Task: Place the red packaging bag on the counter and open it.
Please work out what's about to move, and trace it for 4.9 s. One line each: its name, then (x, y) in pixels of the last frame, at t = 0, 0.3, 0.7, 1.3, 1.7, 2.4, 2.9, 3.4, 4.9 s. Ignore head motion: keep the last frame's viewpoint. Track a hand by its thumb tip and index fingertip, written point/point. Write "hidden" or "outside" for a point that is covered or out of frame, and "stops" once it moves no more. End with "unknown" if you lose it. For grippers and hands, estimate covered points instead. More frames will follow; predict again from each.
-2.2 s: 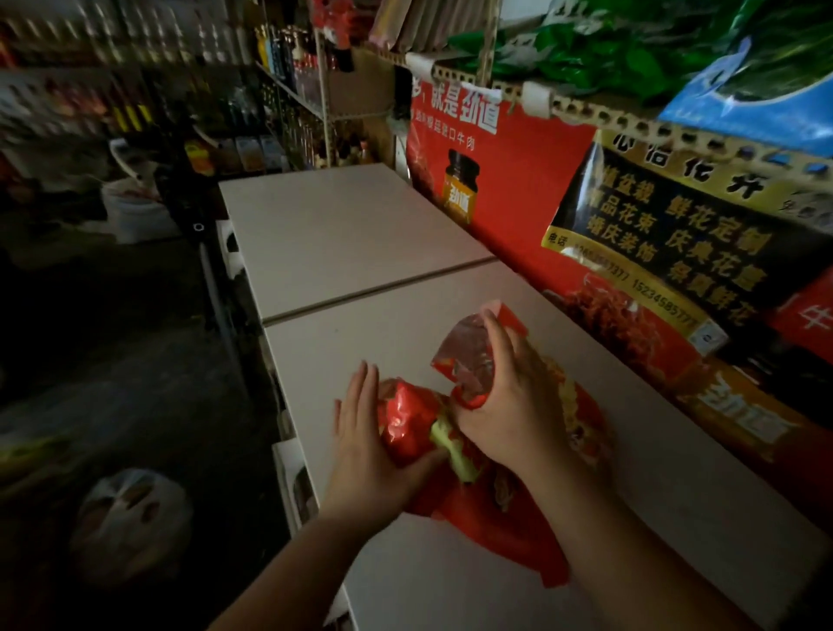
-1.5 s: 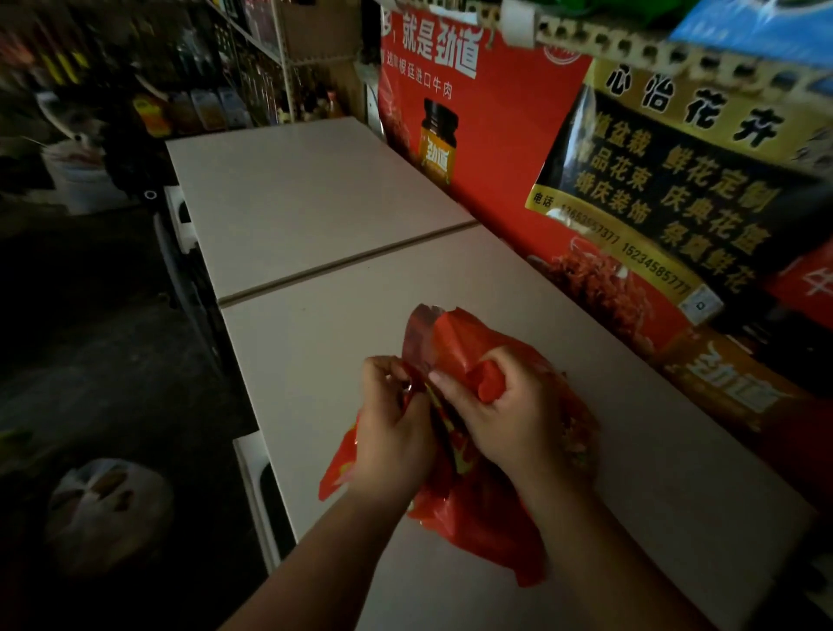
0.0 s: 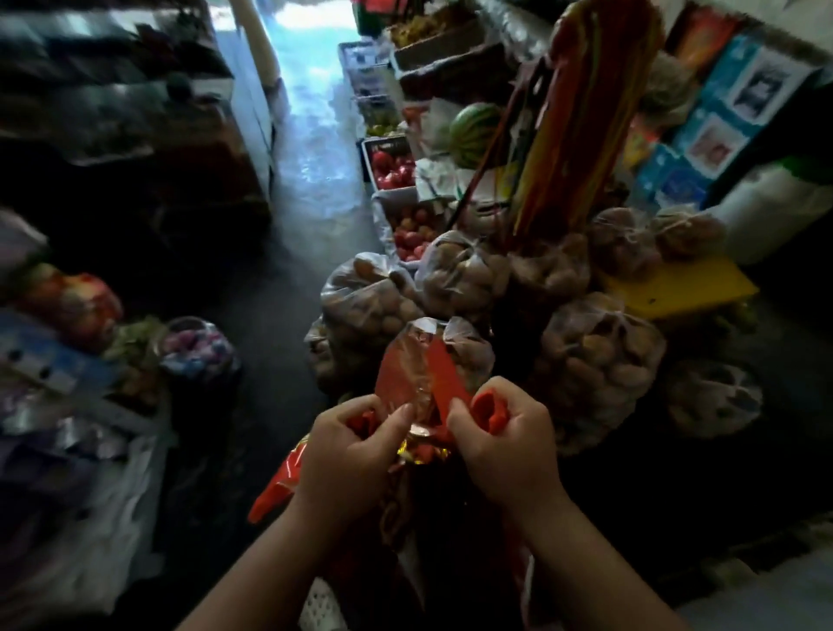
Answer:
red candy bag with open top: (469, 449) (262, 393) (151, 291) (147, 155) (140, 86) (117, 27) (32, 2) outside outside
red bag with gold label: (351, 520) (94, 441) outside (63, 150) (72, 81) (64, 25) outside outside outside
left hand: (412, 406)/(389, 451) (214, 332)/(184, 370) (92, 253)/(59, 279) (101, 126)/(89, 145) (106, 61)/(97, 80) (77, 9)/(76, 24) outside outside outside
right hand: (454, 401)/(475, 421) (259, 332)/(275, 352) (141, 232)/(164, 250) (141, 122)/(154, 126) (137, 55)/(148, 59) (101, 2)/(112, 5) outside outside outside

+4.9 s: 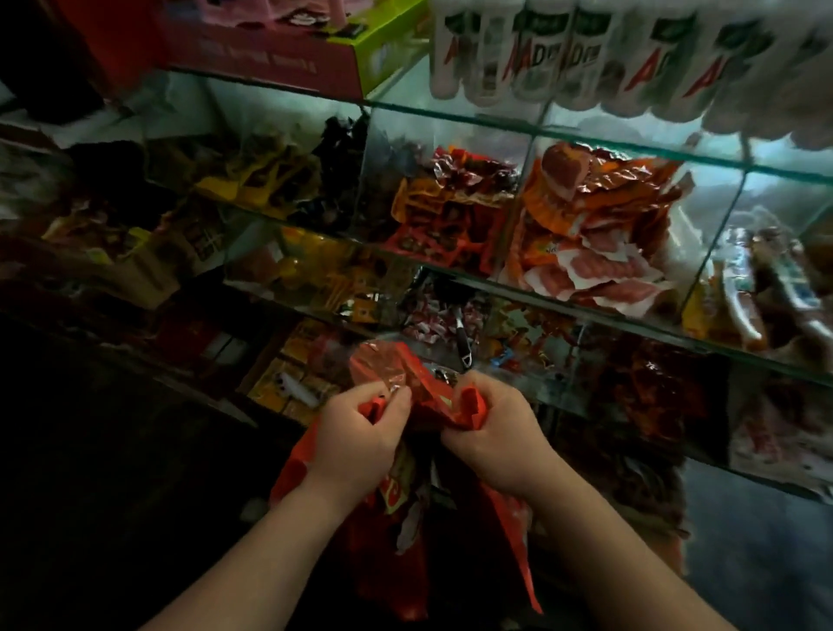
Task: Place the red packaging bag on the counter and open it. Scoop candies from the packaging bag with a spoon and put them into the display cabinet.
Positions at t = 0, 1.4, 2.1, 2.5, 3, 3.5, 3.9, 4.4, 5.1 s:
red candy bag with open top: (469, 468) (463, 434) (436, 423) (448, 439) (445, 445) (450, 442) (442, 444) stops
red bag with gold label: (371, 514) (402, 445) (365, 424) (373, 429) stops
black-handled metal spoon: (462, 336) (462, 336) (462, 336) (462, 336) (462, 336) (462, 336) (462, 336) (461, 320) (444, 343)
left hand: (405, 388)/(394, 429) (417, 372)/(420, 394) (422, 416)/(409, 422) (440, 413)/(432, 434) (437, 470)/(422, 490) (426, 433)/(408, 446) (420, 449)/(403, 460) (415, 356)/(404, 370) (451, 335)/(455, 351)
right hand: (436, 432)/(445, 419) (457, 436)/(472, 428) (426, 433)/(448, 424) (480, 435)/(474, 441) (478, 444)/(507, 422) (499, 447)/(514, 419) (471, 429)/(491, 413) (447, 347)/(462, 311) (449, 366)/(453, 355)

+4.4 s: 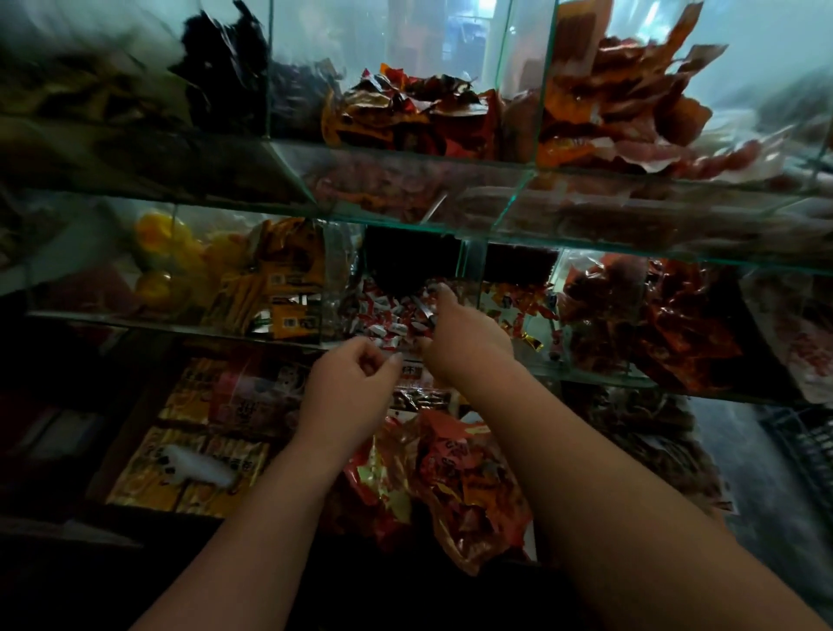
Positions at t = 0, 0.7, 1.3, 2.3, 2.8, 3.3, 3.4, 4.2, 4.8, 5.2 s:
red candy bag with open top: (466, 484) (466, 484) (466, 484) (475, 494) (481, 471) (475, 485) (479, 485) (497, 490) stops
black-handled metal spoon: (432, 306) (429, 329) (495, 357) (568, 496) (513, 466) (536, 491) (541, 493) (608, 519) (685, 409) (585, 360)
left hand: (398, 351)/(386, 377) (445, 309)/(452, 333) (453, 329)/(459, 338) (440, 476)/(429, 472) (438, 510)/(451, 503) (439, 506)/(439, 501) (439, 508)/(439, 498) (487, 459)/(473, 439) (555, 328)/(534, 301) (535, 335)/(517, 312)
right hand: (431, 337)/(440, 284) (461, 350)/(462, 332) (539, 368)/(527, 353) (565, 496)/(560, 507) (508, 475)/(501, 476) (551, 460)/(543, 477) (555, 463)/(549, 474) (610, 514)/(628, 510) (718, 395)/(744, 395) (586, 391)/(585, 360)

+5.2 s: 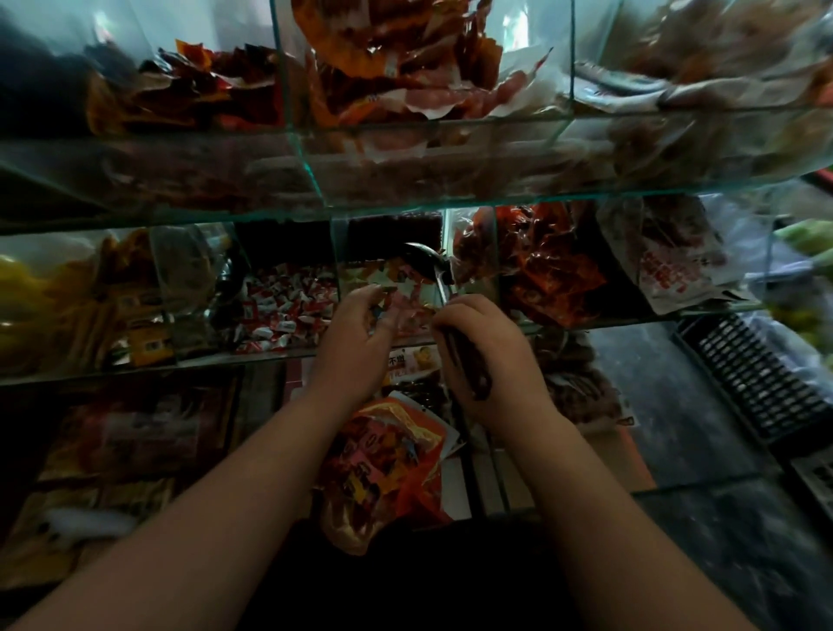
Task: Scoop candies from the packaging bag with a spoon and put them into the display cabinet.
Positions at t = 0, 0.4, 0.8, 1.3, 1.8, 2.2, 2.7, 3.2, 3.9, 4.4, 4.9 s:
red candy bag with open top: (381, 468) (381, 468) (381, 468) (357, 476) (387, 468) stops
black-handled metal spoon: (453, 319) (500, 395) (446, 457) (391, 451) (436, 459) (496, 457) (483, 472) (499, 474) (527, 344) (489, 340) (465, 451)
left hand: (394, 305)/(380, 285) (337, 372)/(336, 362) (323, 477)/(314, 455) (331, 484)/(322, 440) (330, 489)/(324, 447) (390, 447)/(368, 412) (385, 450)/(360, 428) (387, 448)/(380, 408) (424, 284)/(407, 253) (397, 314)/(371, 273) (360, 450)/(335, 404)
right hand: (441, 350)/(433, 320) (510, 386)/(502, 385) (436, 429)/(432, 447) (380, 435)/(375, 447) (447, 426)/(436, 445) (510, 436)/(526, 455) (476, 441)/(469, 450) (497, 443)/(494, 459) (527, 328)/(527, 328) (465, 329)/(457, 332) (451, 439)/(450, 446)

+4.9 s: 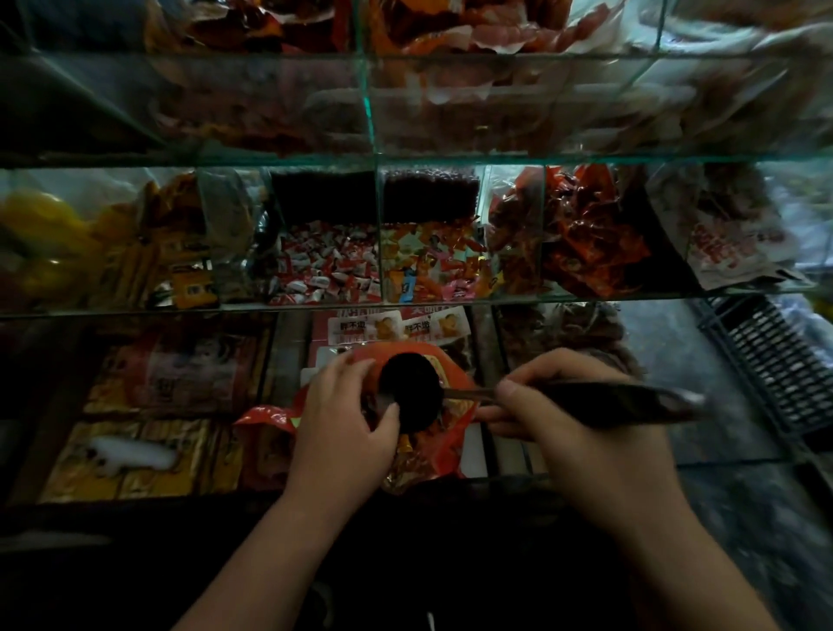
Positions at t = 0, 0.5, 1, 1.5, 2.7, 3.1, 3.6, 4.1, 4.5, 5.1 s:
red candy bag with open top: (416, 423) (389, 415) (392, 415) (419, 420) (419, 420) (419, 420) (419, 420) (400, 416) (395, 416) (420, 418)
black-handled metal spoon: (514, 397) (421, 400) (424, 413) (498, 415) (504, 279) (561, 344) (495, 390) (447, 424) (443, 410) (482, 417)
left hand: (396, 399)/(372, 355) (367, 428)/(346, 374) (361, 428)/(337, 363) (383, 414)/(361, 367) (445, 287)/(417, 244) (419, 321)/(391, 265) (368, 426)/(369, 403) (358, 406)/(338, 337) (372, 423)/(343, 348) (379, 418)/(363, 358)
right hand: (501, 385)/(499, 392) (405, 396)/(404, 412) (408, 396)/(403, 418) (510, 387)/(505, 400) (494, 293)/(486, 280) (552, 317)/(542, 326) unknown

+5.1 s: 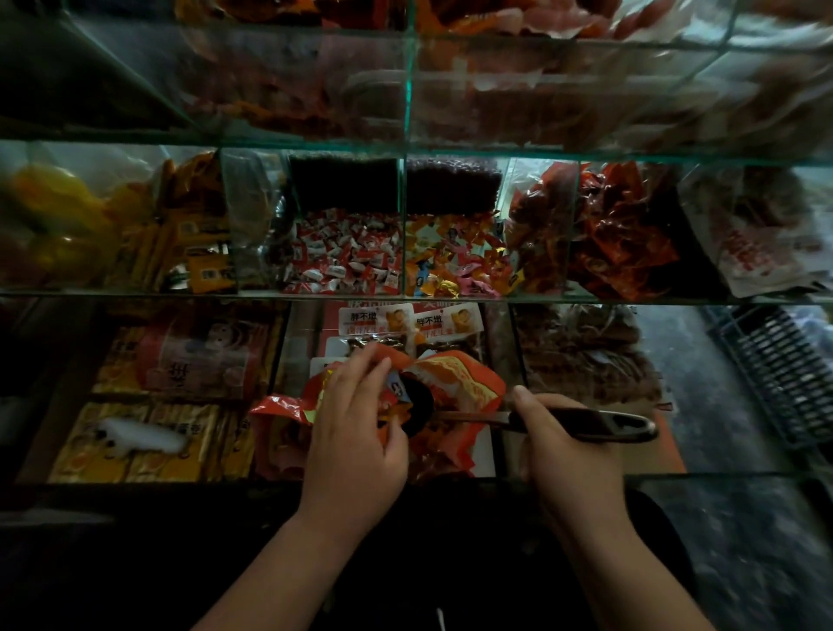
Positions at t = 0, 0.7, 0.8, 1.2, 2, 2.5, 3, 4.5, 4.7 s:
red candy bag with open top: (436, 410) (436, 410) (436, 410) (436, 410) (436, 410) (404, 406) (418, 410) (441, 416) (441, 416)
black-handled metal spoon: (508, 419) (614, 410) (630, 389) (565, 269) (587, 440) (437, 406) (463, 418) (599, 306) (553, 244)
left hand: (399, 414)/(386, 352) (436, 373)/(432, 349) (448, 343)/(445, 317) (476, 241)/(452, 192) (423, 375)/(409, 318) (378, 424)/(355, 362) (384, 420)/(355, 357) (463, 253)/(446, 218) (452, 290)/(435, 250)
right hand: (520, 383)/(510, 395) (619, 403)/(624, 407) (638, 373)/(652, 385) (567, 256)/(559, 259) (554, 409)/(556, 439) (417, 405)/(411, 416) (460, 392)/(450, 403) (609, 292)/(603, 292) (549, 233)/(549, 233)

